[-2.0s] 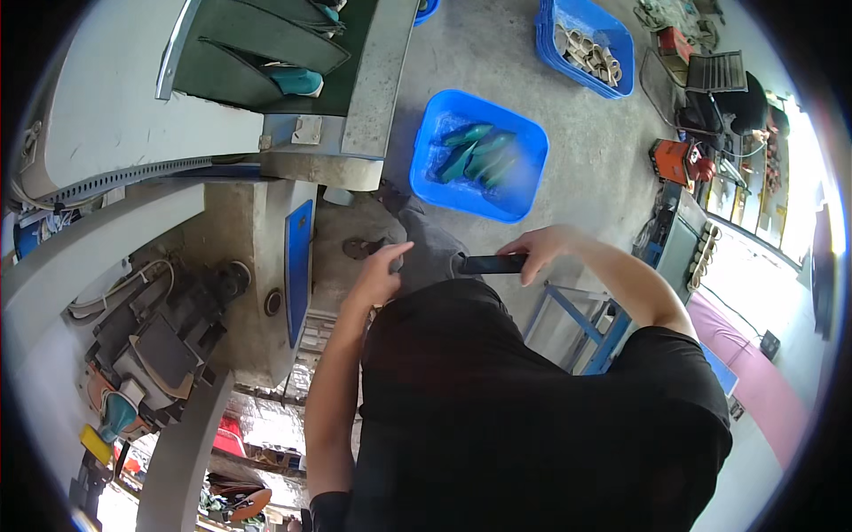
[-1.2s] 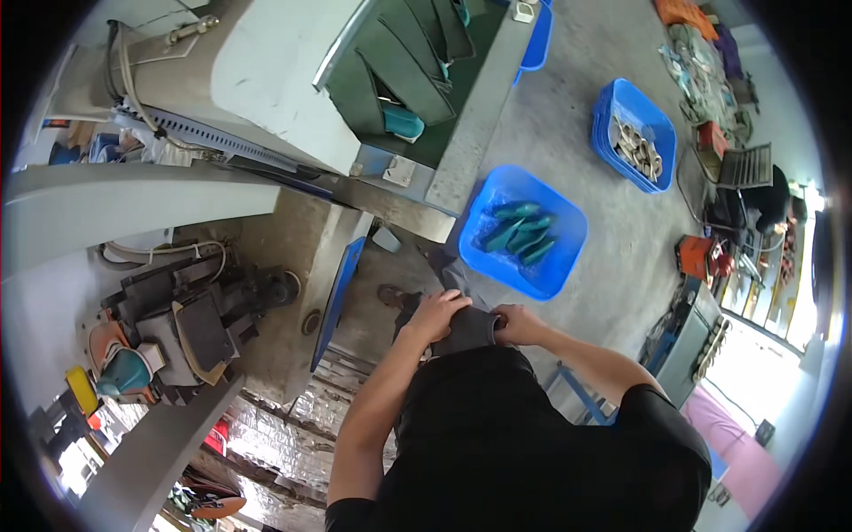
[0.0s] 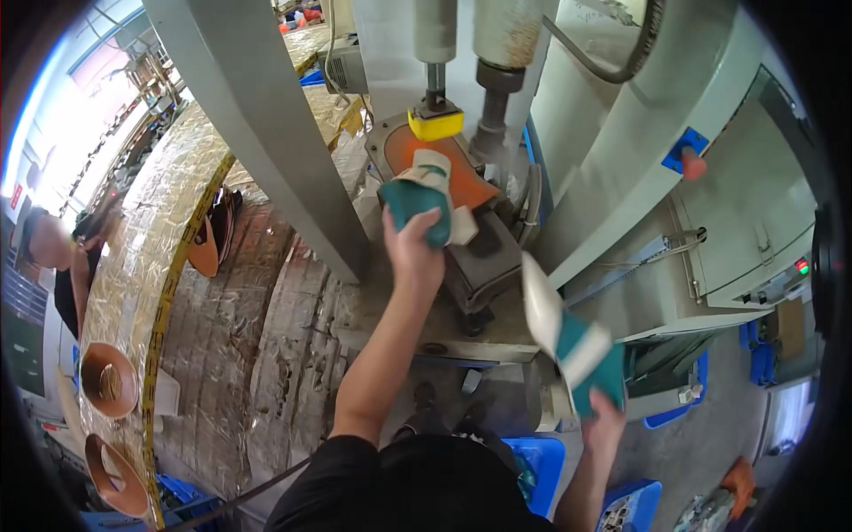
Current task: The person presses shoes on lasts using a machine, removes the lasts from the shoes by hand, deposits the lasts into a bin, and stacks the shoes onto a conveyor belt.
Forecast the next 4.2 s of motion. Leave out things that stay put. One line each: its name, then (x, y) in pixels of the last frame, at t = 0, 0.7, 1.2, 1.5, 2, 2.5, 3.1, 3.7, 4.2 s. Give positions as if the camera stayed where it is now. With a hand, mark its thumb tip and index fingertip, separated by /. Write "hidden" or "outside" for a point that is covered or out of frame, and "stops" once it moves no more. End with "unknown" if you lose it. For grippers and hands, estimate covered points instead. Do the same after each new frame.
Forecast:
cream pointed mule shoe with buckle: (429, 180) (339, 252) (455, 394) (513, 481) (516, 517) (515, 517) (515, 528) (504, 517) (500, 487)
teal shoe last: (415, 209) (340, 310) (462, 426) (495, 504) (503, 528) (501, 519) (495, 529) (484, 518) outside
cream pointed mule shoe with buckle: (562, 332) (448, 180) stops
teal shoe last: (591, 364) (472, 194) stops
left hand: (435, 216)/(408, 186) (372, 363)/(321, 307) (431, 361)/(449, 352) (501, 452)/(502, 452) (520, 494)/(508, 494) (528, 496)/(518, 501) (526, 509)/(514, 510) (518, 493)/(505, 498) (525, 478)/(518, 481)
right hand: (592, 393)/(604, 364) (467, 261)/(498, 216) (446, 448)/(465, 422) (476, 518)/(492, 504) outside (512, 526)/(510, 530) outside (505, 524)/(498, 527) outside

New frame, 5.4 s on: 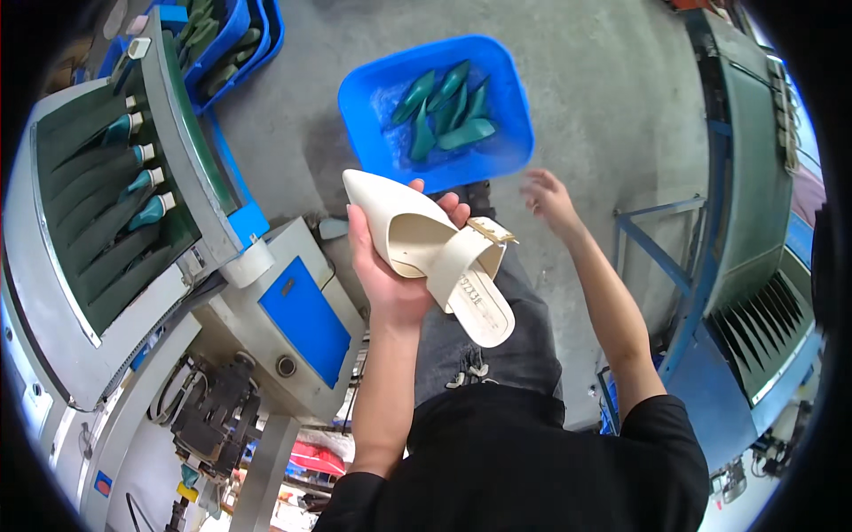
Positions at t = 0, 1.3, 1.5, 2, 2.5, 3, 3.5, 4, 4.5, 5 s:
cream pointed mule shoe with buckle: (197, 469) (197, 469) (197, 469) (197, 469) (197, 469) (196, 468) (257, 503) (221, 521) (243, 434) (316, 239)
teal shoe last: (189, 475) (189, 475) (189, 475) (189, 475) (189, 475) (194, 466) (269, 516) (225, 515) (278, 444) (519, 214)
cream pointed mule shoe with buckle: (166, 202) (166, 202) (166, 202) (166, 202) (166, 245) (173, 303) (200, 468) (198, 455) stops
teal shoe last: (149, 213) (149, 213) (149, 213) (149, 213) (167, 173) (155, 318) (191, 467) stops
left hand: (348, 210)/(422, 185) (531, 187)/(506, 180) (548, 187)/(524, 173) (364, 383)/(349, 376) (190, 475)/(197, 481) (187, 459)/(199, 474) (271, 521)/(270, 512) (252, 530)/(247, 522) (215, 451)/(221, 414) (270, 212)/(285, 191)

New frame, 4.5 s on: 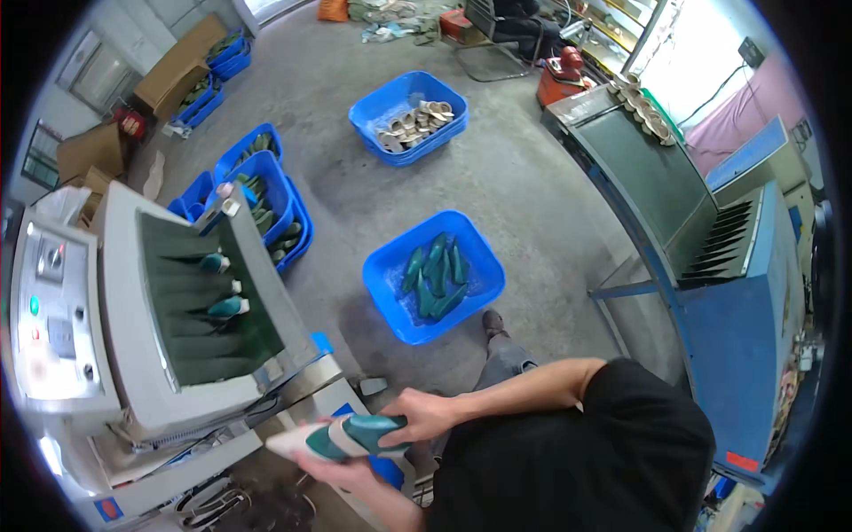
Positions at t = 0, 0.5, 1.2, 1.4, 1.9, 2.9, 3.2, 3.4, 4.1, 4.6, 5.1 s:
cream pointed mule shoe with buckle: (326, 440) (382, 309) (479, 223) (575, 147) (643, 107) hidden hidden hidden hidden hidden hidden
teal shoe last: (362, 434) (496, 285) hidden hidden hidden hidden hidden hidden hidden hidden hidden
cream pointed mule shoe with buckle: (242, 306) (242, 306) (242, 306) (242, 306) (242, 306) (242, 306) (232, 347) (226, 379) (221, 510) outside hidden
teal shoe last: (224, 309) (224, 309) (224, 309) (224, 309) (224, 309) (224, 309) (225, 294) (229, 306) (215, 500) outside hidden
left hand: (295, 452)/(308, 423) (354, 293)/(358, 289) (455, 198)/(471, 204) (510, 143)/(513, 156) (503, 231)/(492, 233) (442, 448)/(433, 449) outside outside outside outside outside
right hand: (391, 443)/(380, 425) (505, 296)/(512, 304) (514, 230)/(504, 231) (593, 164)/(589, 164) (645, 106)/(643, 106) (332, 260)/(327, 261) (231, 295)/(229, 286) (236, 308)/(234, 301) (226, 494)/(214, 484) outside outside

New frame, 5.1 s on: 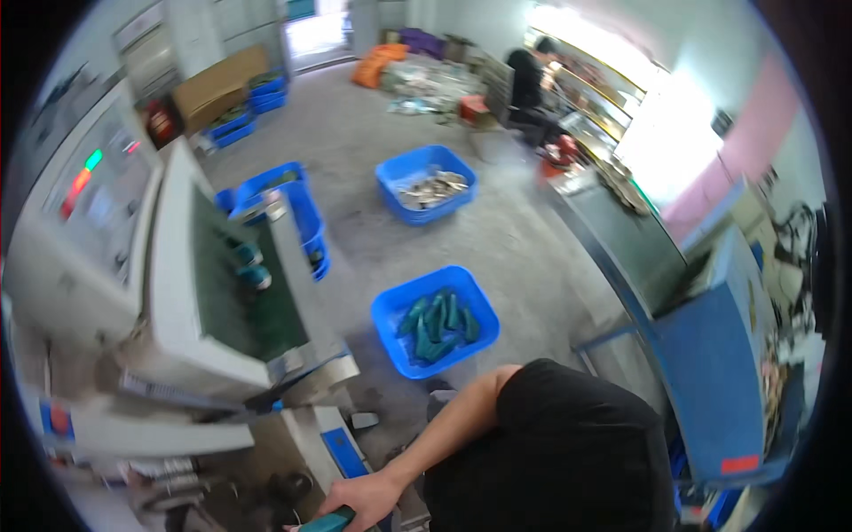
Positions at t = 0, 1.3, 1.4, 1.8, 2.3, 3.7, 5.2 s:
cream pointed mule shoe with buckle: hidden (477, 302) (501, 282) (631, 202) (635, 194) hidden hidden
teal shoe last: (328, 521) (493, 280) hidden hidden hidden hidden hidden
cream pointed mule shoe with buckle: (268, 279) (268, 279) hidden hidden hidden (277, 280) outside
teal shoe last: hidden (346, 219) hidden hidden hidden (275, 267) outside
left hand: outside (445, 298)/(456, 303) (470, 272)/(483, 279) (530, 236)/(525, 242) (509, 320)/(496, 321) (175, 525)/outside outside
right hand: outside/(325, 530) (505, 314)/(500, 319) (518, 298)/(509, 302) (630, 207)/(631, 207) (636, 195)/(639, 200) (274, 263)/(277, 263) outside

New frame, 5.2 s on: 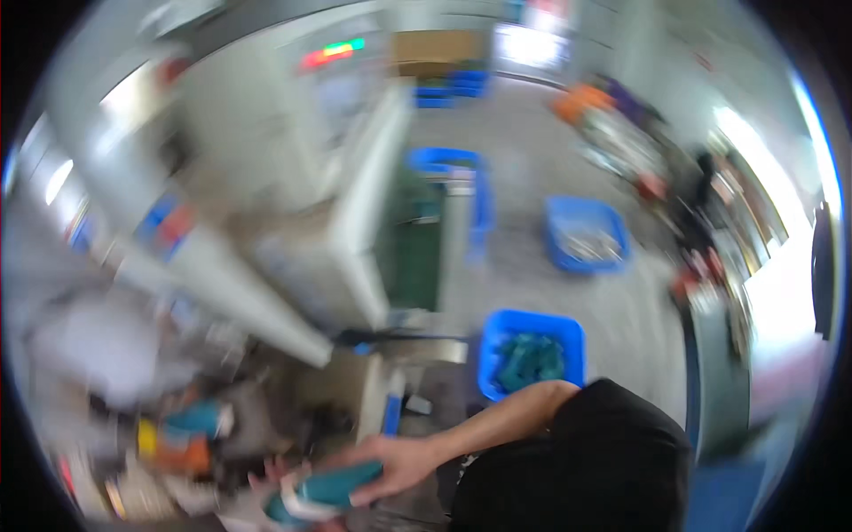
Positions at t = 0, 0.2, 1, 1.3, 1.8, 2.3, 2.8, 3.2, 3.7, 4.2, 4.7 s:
cream pointed mule shoe with buckle: (286, 503) (401, 467) (587, 348) (601, 328) (740, 327) (742, 343) hidden hidden hidden hidden hidden
teal shoe last: (330, 488) (449, 431) (570, 373) hidden hidden hidden hidden hidden hidden hidden hidden
cream pointed mule shoe with buckle: (217, 419) (217, 419) (217, 419) (217, 419) (217, 419) (217, 419) (217, 419) (217, 419) (195, 438) (200, 415) outside
teal shoe last: (193, 420) (193, 420) (193, 420) (193, 420) (193, 420) (193, 420) (193, 420) (193, 420) (197, 449) (204, 429) outside
cream pointed mule shoe with buckle: (427, 212) (427, 212) (427, 212) (427, 212) (427, 212) (427, 212) (427, 212) (427, 212) (425, 233) (400, 339) (192, 448)
teal shoe last: (422, 202) (422, 202) (422, 202) (422, 202) (422, 202) (422, 202) (422, 202) (422, 202) (423, 220) (433, 319) (205, 429)
left hand: (283, 521)/(257, 508) (368, 449)/(374, 423) (555, 340)/(552, 343) (572, 318)/(571, 324) (677, 285)/(664, 281) (634, 351)/(621, 343) (570, 414)/(555, 408) (391, 506)/(360, 504) (192, 445)/(170, 455) (208, 420)/(181, 436) outside
right hand: (362, 498)/(328, 469) (459, 453)/(443, 431) (572, 385)/(572, 391) (593, 367)/(588, 367) (734, 332)/(734, 331) (734, 341)/(735, 343) (598, 308)/(591, 301) (450, 224)/(445, 215) (428, 221)/(429, 214) (459, 323)/(428, 311) (220, 435)/(194, 410)

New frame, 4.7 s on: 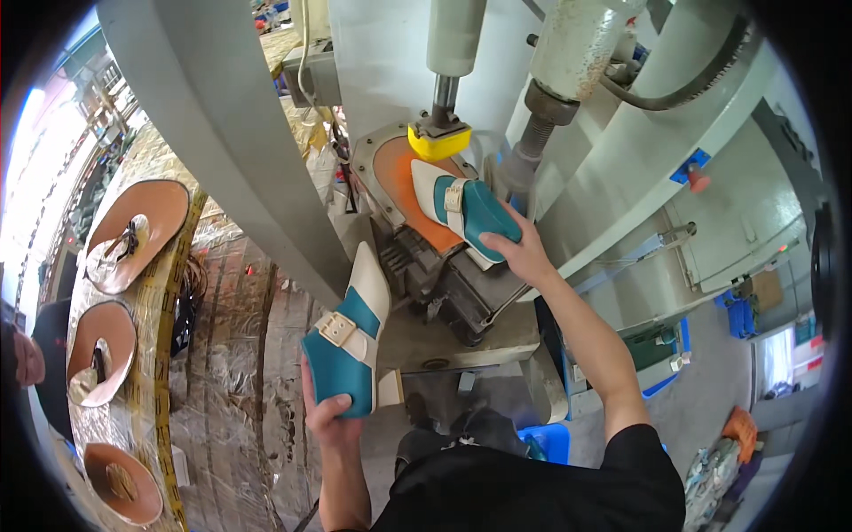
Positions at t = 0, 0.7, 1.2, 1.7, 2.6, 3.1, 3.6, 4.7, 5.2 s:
cream pointed mule shoe with buckle: (357, 319) (517, 446) (580, 484) (571, 472) outside hidden hidden hidden hidden
teal shoe last: (341, 362) (513, 496) (571, 526) outside hidden hidden hidden hidden hidden
cream pointed mule shoe with buckle: (446, 201) hidden hidden hidden hidden hidden hidden hidden (488, 200)
teal shoe last: (481, 217) hidden hidden hidden hidden hidden hidden (428, 203) (483, 200)
cream pointed mule shoe with buckle: (657, 325) (657, 325) (657, 325) (657, 325) hidden hidden hidden (658, 336) (628, 405)
teal shoe last: (664, 315) (664, 315) (664, 315) (664, 315) hidden hidden hidden (666, 330) (643, 425)
left hand: (346, 396)/(323, 335) (523, 391)/(495, 356) (590, 498)/(591, 481) (607, 473)/(599, 467) outside outside outside (433, 204)/(414, 182) (484, 228)/(471, 195)
right hand: (484, 238)/(489, 198) (510, 416)/(537, 370) outside/(554, 526) (506, 529)/(497, 526) outside unknown

